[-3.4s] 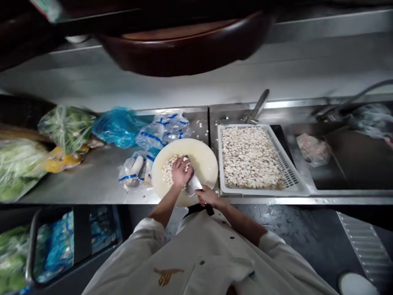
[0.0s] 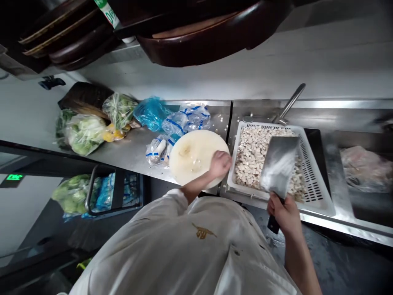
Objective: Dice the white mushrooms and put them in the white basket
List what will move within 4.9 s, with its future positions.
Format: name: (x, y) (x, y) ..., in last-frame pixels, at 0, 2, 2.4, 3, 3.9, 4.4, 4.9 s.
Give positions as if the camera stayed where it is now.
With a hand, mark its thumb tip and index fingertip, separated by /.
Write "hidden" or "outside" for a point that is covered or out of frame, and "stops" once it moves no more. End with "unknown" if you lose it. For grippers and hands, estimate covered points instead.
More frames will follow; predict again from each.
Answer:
steel cleaver with black handle: (279, 172) (223, 160) (211, 162) (207, 159) (197, 164) (196, 159) (197, 159)
white king oyster mushroom: hidden hidden (168, 148) (181, 157) (194, 161) stops
left hand: (232, 161)/(233, 160) (168, 148)/(169, 147) (171, 152)/(167, 149) (180, 162)/(186, 157) (196, 167)/(196, 160) stops
right hand: (269, 192)/(276, 201) (216, 177)/(219, 181) (211, 174)/(213, 177) (208, 168)/(210, 174) (202, 174)/(205, 177) (200, 170)/(204, 174) (201, 172)/(206, 177)

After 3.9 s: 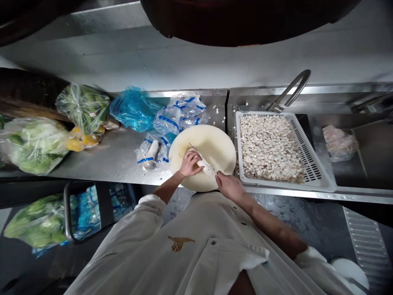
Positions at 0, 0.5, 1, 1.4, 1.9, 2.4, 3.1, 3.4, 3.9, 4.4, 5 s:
steel cleaver with black handle: (208, 166) (202, 159) (205, 160) (206, 161) (203, 162) (203, 164) (203, 162) (221, 152) (218, 163) (205, 163) (201, 161)
white king oyster mushroom: (199, 161) (198, 161) (199, 161) (199, 160) (199, 160) (198, 160) (201, 158) (205, 161) (196, 166) (191, 168) (196, 165)
left hand: (203, 167)/(200, 160) (203, 168)/(200, 161) (201, 168)/(199, 161) (201, 168)/(200, 160) (198, 167)/(197, 161) (197, 166)/(198, 160) (195, 165)/(195, 160) (196, 163)/(206, 153) (189, 168)/(197, 163) (186, 169)/(191, 162) (194, 171)/(193, 161)
right hand: (216, 176)/(218, 178) (210, 171)/(214, 174) (214, 174)/(218, 177) (210, 173)/(213, 175) (212, 174)/(215, 176) (210, 177)/(214, 178) (208, 176)/(210, 177) (226, 171)/(226, 170) (225, 175)/(225, 178) (214, 175)/(215, 177) (209, 174)/(213, 175)

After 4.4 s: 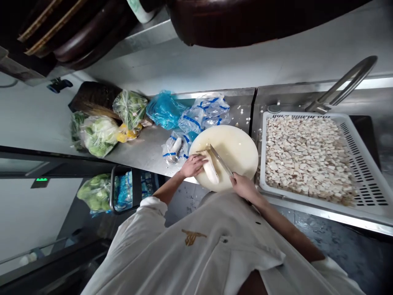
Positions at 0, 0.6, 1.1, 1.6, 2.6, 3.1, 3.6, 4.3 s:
steel cleaver with black handle: (223, 164) (218, 161) (219, 168) (217, 164) (219, 163) (216, 163) stops
white king oyster mushroom: (209, 167) (214, 165) (214, 166) (214, 166) (215, 160) stops
left hand: (204, 168)/(209, 161) (212, 170)/(212, 160) (212, 170)/(213, 160) (212, 170)/(212, 160) (208, 166)/(210, 159) (207, 165)/(209, 159) (206, 164)/(208, 158) (203, 161)/(206, 157)
right hand: (231, 178)/(232, 180) (226, 175)/(230, 178) (224, 178)/(227, 180) (224, 176)/(228, 180) (226, 176)/(230, 179) (222, 177)/(226, 180) (223, 177)/(227, 180) (219, 173)/(221, 177)

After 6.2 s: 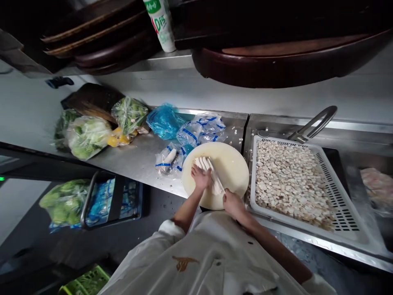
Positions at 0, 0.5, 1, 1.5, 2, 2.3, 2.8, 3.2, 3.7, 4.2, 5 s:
steel cleaver with black handle: (218, 181) (236, 171) (228, 168) (220, 165) (219, 164) (213, 165) (214, 163) (210, 167) (206, 173) (204, 169) (198, 174)
white king oyster mushroom: (209, 175) (211, 167) (211, 166) (210, 168) (209, 168) (207, 170) (205, 170) (203, 171) (201, 172) (199, 171) (205, 166)
left hand: (208, 169)/(195, 164) (211, 179)/(212, 158) (217, 174)/(208, 156) (214, 178)/(208, 158) (210, 179)/(206, 160) (209, 180)/(204, 161) (206, 180)/(202, 162) (203, 181)/(201, 163) (199, 183)/(198, 165) (195, 184)/(195, 168) (193, 186)/(196, 180)
right hand: (227, 195)/(226, 196) (241, 187)/(241, 190) (234, 181)/(236, 186) (227, 177)/(229, 181) (223, 178)/(226, 182) (219, 177)/(223, 181) (217, 179)/(220, 182) (214, 182)/(217, 185) (211, 185)/(215, 189) (207, 185)/(211, 188) (202, 188)/(206, 190)

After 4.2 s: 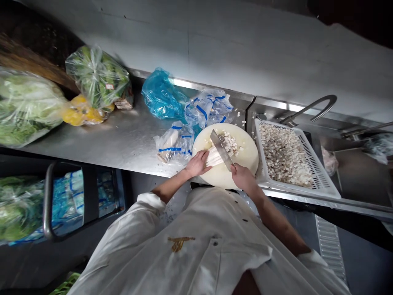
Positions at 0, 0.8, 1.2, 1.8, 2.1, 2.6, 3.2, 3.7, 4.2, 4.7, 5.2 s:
steel cleaver with black handle: (222, 152) (214, 156) (218, 156) (214, 154) (211, 155) (209, 157) (208, 160) (248, 162) (244, 173) (294, 184) (344, 181)
white king oyster mushroom: (216, 154) (221, 148) (223, 147) (222, 148) (221, 149) (223, 149) (224, 148) (226, 146) (225, 147) (276, 156) (257, 151)
left hand: (213, 167)/(211, 151) (210, 169)/(210, 163) (215, 168)/(216, 162) (212, 167)/(213, 163) (209, 168)/(211, 165) (207, 169)/(210, 167) (206, 172)/(208, 168) (230, 167)/(231, 152) (237, 163)/(238, 155) (283, 161)/(284, 154) (293, 181)/(294, 177)
right hand: (229, 167)/(230, 170) (223, 170)/(224, 172) (227, 168)/(227, 171) (221, 166)/(223, 169) (220, 168)/(221, 171) (219, 169)/(220, 172) (218, 173)/(218, 177) (252, 173)/(251, 176) (246, 179)/(250, 188) (299, 189)/(295, 193) (342, 196)/(341, 202)

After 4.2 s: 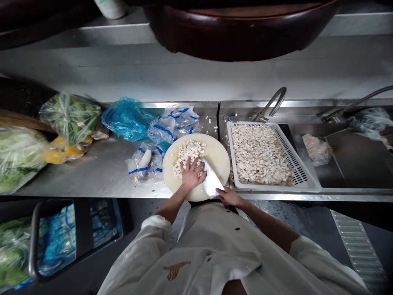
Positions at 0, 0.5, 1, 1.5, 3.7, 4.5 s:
steel cleaver with black handle: (212, 182) (255, 187) (311, 174) (247, 162) (263, 156) (212, 173)
white king oyster mushroom: (190, 159) (236, 159) (211, 159) (200, 156) (192, 165) (187, 165)
left hand: (205, 172)/(204, 164) (244, 163)/(244, 156) (266, 181)/(267, 176) (211, 153)/(208, 148) (228, 174)/(225, 172) (205, 177)/(199, 160)
right hand: (214, 188)/(220, 196) (258, 192)/(259, 196) (310, 191)/(312, 197) (249, 172)/(252, 177) (265, 174)/(269, 179) (214, 186)/(221, 190)

